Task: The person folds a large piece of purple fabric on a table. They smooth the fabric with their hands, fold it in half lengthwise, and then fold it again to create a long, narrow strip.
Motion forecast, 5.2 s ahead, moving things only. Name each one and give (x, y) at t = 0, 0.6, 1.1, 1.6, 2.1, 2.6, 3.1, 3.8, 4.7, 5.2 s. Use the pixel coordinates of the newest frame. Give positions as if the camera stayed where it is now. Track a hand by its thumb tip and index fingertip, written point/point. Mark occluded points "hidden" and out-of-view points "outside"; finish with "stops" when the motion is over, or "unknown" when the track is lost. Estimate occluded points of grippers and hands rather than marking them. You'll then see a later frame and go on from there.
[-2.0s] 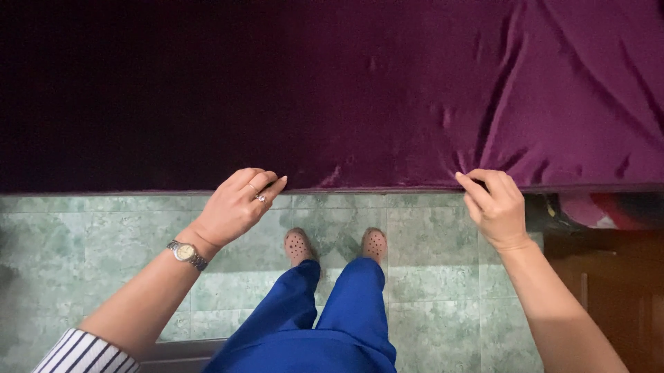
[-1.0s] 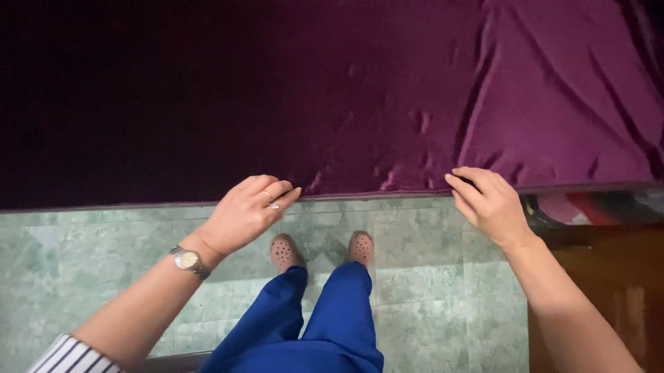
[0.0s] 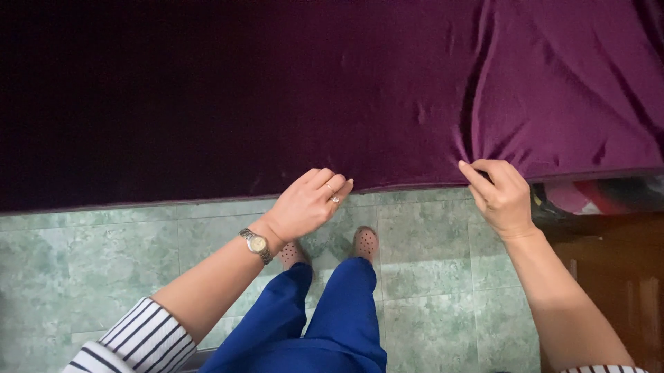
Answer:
purple velvet fabric: (332, 91) (329, 87) (265, 83) (258, 82) (273, 54) (276, 46) (342, 34) outside outside outside
left hand: (346, 192)/(343, 188) (307, 197)/(318, 178) (179, 206)/(180, 193) (205, 203)/(207, 192) (246, 149)/(232, 115) (219, 116)/(191, 78) (255, 50)/(225, 8) outside outside outside
right hand: (473, 177)/(464, 166) (450, 189)/(446, 165) (371, 195)/(365, 184) (364, 194)/(357, 182) (381, 139)/(378, 112) (419, 104)/(430, 73) (445, 38)/(457, 2) outside outside outside

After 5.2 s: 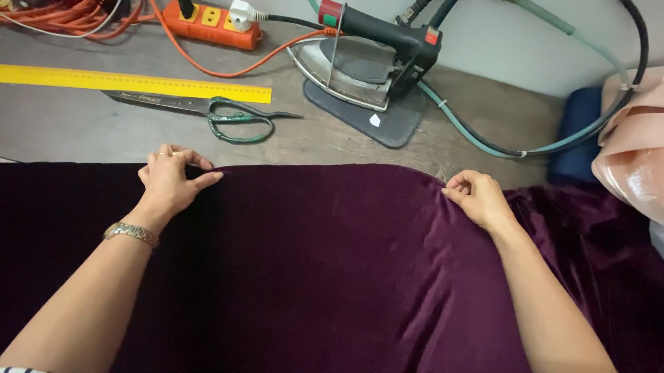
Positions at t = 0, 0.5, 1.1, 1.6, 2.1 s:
purple velvet fabric: (332, 275) (326, 273) (342, 275) (351, 307) outside
left hand: (219, 177)/(207, 169) (220, 177)/(208, 171) (286, 221)/(282, 183) (280, 237)/(273, 197) outside
right hand: (447, 196)/(449, 191) (451, 188)/(453, 183) (428, 223)/(428, 191) (459, 241)/(461, 209) (471, 337)/(475, 302)

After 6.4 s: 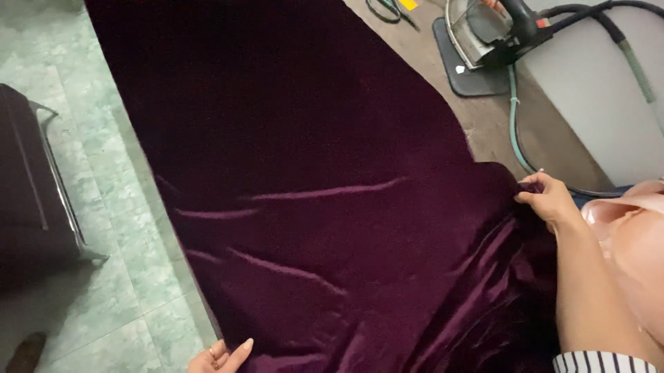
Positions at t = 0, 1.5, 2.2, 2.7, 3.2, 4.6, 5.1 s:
purple velvet fabric: (322, 176) (319, 179) (317, 181) (321, 185) (337, 201) (330, 199) (335, 210)
right hand: (515, 198)/(519, 191) (515, 202)/(515, 190) (511, 199)/(511, 194) (515, 184)/(526, 183) (497, 199)/(523, 191) (505, 210)/(516, 205) (514, 211)/(526, 201)

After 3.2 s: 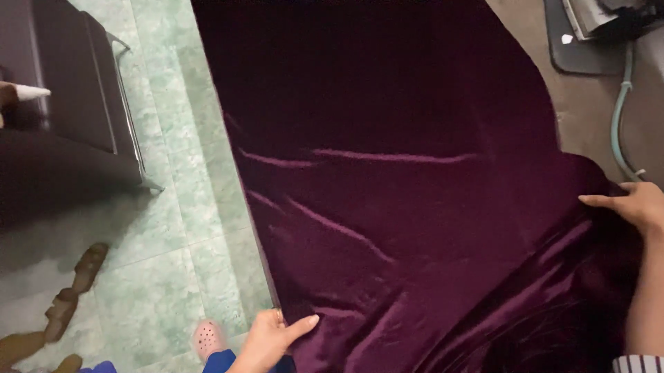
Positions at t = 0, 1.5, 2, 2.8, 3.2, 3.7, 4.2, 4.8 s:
purple velvet fabric: (399, 171) (393, 168) (396, 180) (388, 178) (391, 182) (397, 197) (382, 207) (370, 210)
left hand: (316, 320)/(311, 331) (316, 341)/(309, 351) (293, 301)/(278, 325) outside outside (337, 350)/(348, 293) (279, 179)/(286, 155) (280, 166)/(312, 145)
right hand: (580, 200)/(614, 196) (587, 213)/(601, 210) (596, 216)/(614, 208) (589, 208)/(610, 193) (594, 208)/(620, 183) (524, 203)/(554, 184) (538, 224)/(554, 209) (358, 346)/(395, 351)

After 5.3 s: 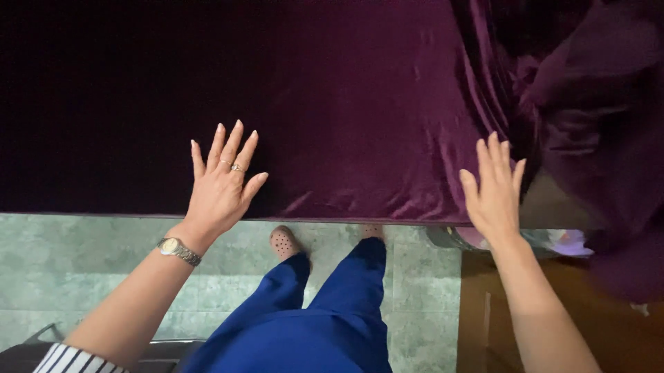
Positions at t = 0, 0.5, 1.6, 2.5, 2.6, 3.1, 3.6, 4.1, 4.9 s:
purple velvet fabric: (353, 104) (365, 84) (362, 107) (356, 109) (356, 110) (358, 110) (356, 107) (357, 101) (350, 96)
left hand: (266, 175)/(257, 135) (275, 171)/(270, 131) (325, 225)/(330, 208) (319, 217)/(332, 207) (318, 216)/(329, 208) (321, 218)/(327, 211) (321, 225)/(327, 214) (286, 221)/(291, 203) (306, 207)/(308, 161)
right hand: (463, 171)/(481, 142) (445, 169)/(455, 137) (434, 224)/(436, 205) (450, 209)/(442, 201) (454, 208)/(443, 202) (456, 210)/(446, 207) (452, 217)/(448, 204) (501, 192)/(502, 177) (489, 190)/(539, 164)

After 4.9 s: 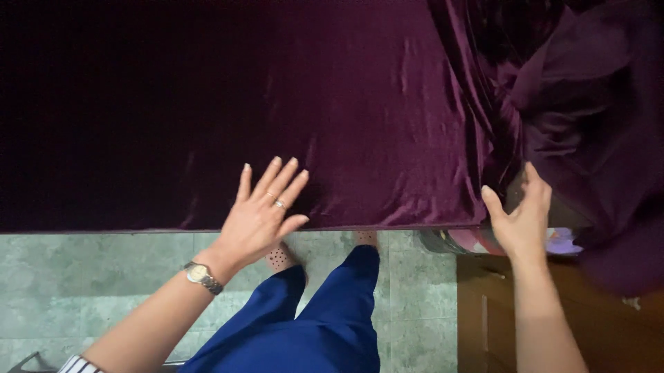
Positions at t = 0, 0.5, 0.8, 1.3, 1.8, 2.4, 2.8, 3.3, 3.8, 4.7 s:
purple velvet fabric: (342, 109) (334, 114) (270, 118) (270, 118) (270, 118) (254, 117) (275, 119) (318, 125) (319, 119) (309, 116)
left hand: (307, 218)/(307, 172) (270, 206)/(264, 163) (159, 151)/(137, 109) (76, 76)/(54, 37) outside outside outside outside outside outside
right hand: (485, 194)/(531, 167) (397, 200)/(410, 165) (410, 184)/(423, 153) (368, 106)/(378, 79) (284, 103)/(303, 87) (224, 191)/(244, 186) (216, 246)/(232, 246) (175, 236)/(190, 239) (86, 197)/(108, 221) (39, 192)/(39, 214)

